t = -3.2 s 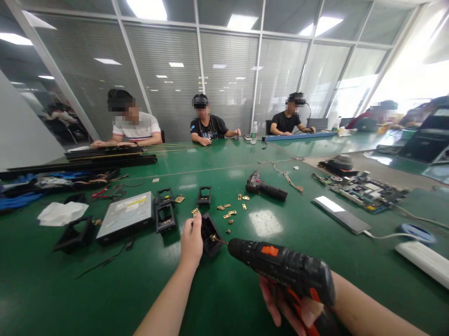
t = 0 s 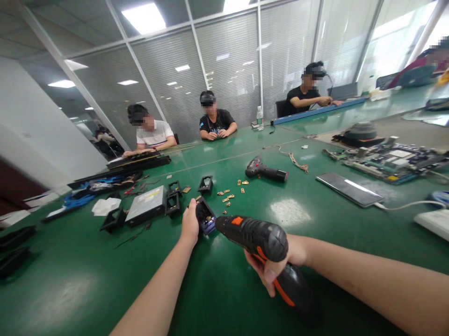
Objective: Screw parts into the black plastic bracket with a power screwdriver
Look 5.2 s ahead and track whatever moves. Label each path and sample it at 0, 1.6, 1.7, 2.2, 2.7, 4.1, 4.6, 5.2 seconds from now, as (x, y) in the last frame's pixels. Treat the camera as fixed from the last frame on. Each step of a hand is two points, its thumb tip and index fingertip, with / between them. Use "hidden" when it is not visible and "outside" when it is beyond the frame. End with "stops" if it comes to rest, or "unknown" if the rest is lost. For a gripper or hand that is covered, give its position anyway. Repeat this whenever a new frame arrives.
black and orange power screwdriver: (258, 239) (260, 231) (258, 226) (252, 223) (250, 229) (256, 217) (253, 225) (254, 223)
left hand: (194, 198)/(202, 208) (193, 199)/(201, 208) (194, 199)/(200, 209) (192, 199)/(196, 205) (201, 211)/(202, 209) (203, 215)/(202, 209) (204, 216)/(203, 208) (200, 205)/(204, 207)
right hand: (269, 290)/(261, 273) (260, 271)/(248, 252) (254, 266)/(248, 248) (249, 260)/(247, 243) (253, 274)/(245, 253) (260, 256)/(254, 242) (257, 268)/(251, 247) (260, 266)/(252, 247)

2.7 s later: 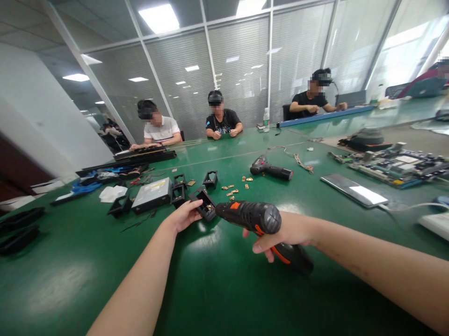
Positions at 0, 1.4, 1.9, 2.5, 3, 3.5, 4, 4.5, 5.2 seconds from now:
black and orange power screwdriver: (254, 217) (260, 207) (257, 214) stops
right hand: (255, 257)/(248, 240) (262, 242)/(256, 231) (259, 253)/(254, 236) (262, 251)/(254, 235) (263, 251)/(257, 236) (263, 249)/(256, 234) (262, 251)/(255, 236) (261, 251)/(254, 236) (259, 253)/(251, 236)

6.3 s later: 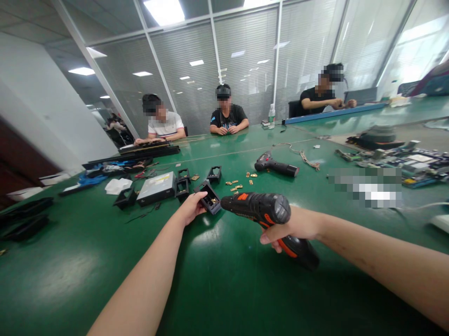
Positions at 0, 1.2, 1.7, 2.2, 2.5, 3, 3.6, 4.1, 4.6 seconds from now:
right hand: (263, 247)/(268, 241) (264, 244)/(266, 239) (267, 240)/(263, 228) stops

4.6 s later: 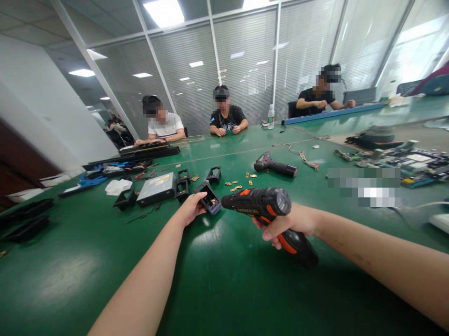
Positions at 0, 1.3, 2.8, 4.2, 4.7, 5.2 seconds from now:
black and orange power screwdriver: (264, 203) (275, 192) (255, 212) (260, 210) stops
black plastic bracket with brass parts: (210, 199) (203, 193) (204, 201) (209, 191) (203, 188) (199, 187)
left hand: (208, 193)/(210, 195) (199, 184)/(200, 185) (193, 184)/(193, 179) (217, 197)/(203, 173) (214, 198)/(202, 174) (211, 198)/(201, 174)
right hand: (266, 242)/(262, 229) (268, 216)/(261, 207) (273, 218)/(262, 202) (353, 179)/(357, 176) unknown

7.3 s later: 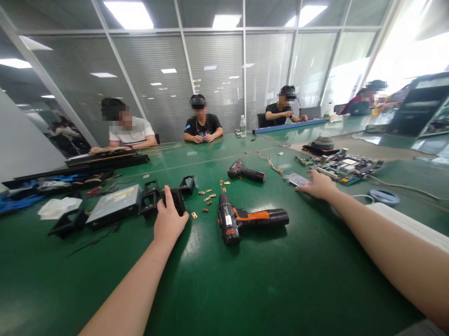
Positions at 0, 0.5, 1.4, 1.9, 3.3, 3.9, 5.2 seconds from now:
black plastic bracket with brass parts: (173, 201) (130, 188) (107, 209) (103, 228) stops
left hand: (186, 210)/(164, 186) (153, 199)/(109, 179) (121, 199)/(101, 201) (93, 191)/(82, 200) (78, 230)/(89, 224) (97, 205)/(108, 207) (248, 232)/(238, 210)
right hand: (300, 180)/(306, 173) (281, 189)/(284, 161) (274, 203)/(273, 173) (279, 192)/(275, 177) (334, 274)/(290, 238) (284, 196)/(275, 196) (246, 175)/(248, 170)

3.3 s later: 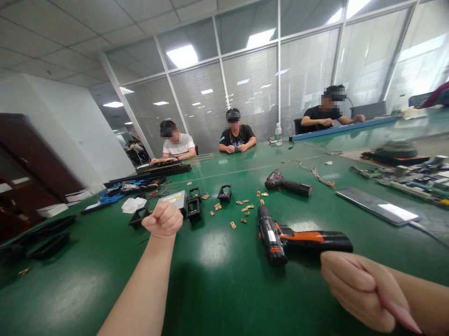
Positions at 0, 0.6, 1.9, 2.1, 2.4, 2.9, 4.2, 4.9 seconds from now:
black and orange power screwdriver: (276, 237) (276, 237) (281, 231) (280, 231) (279, 225) (284, 211) (271, 184) (271, 184)
dark gray and red power screwdriver: (281, 183) (281, 183) (281, 180) (278, 179) (277, 180) (287, 149) (310, 188) (306, 186)
small black plastic bracket: (225, 193) (225, 193) (225, 193) (225, 193) (225, 193) (225, 193) (225, 193) (218, 184)
left hand: (153, 223)/(157, 219) (161, 203)/(168, 206) (295, 250)/(280, 223) (293, 253)/(283, 222) (285, 242)/(283, 217) (279, 221)/(281, 203) (245, 181)/(242, 177) (226, 189)/(214, 190)
right hand: outside/(360, 270) (349, 215)/(334, 214) (288, 185)/(290, 179) (282, 185)/(285, 180) (280, 183)/(283, 179) (287, 163)/(293, 155) (291, 194)/(293, 189) (288, 194)/(289, 189)

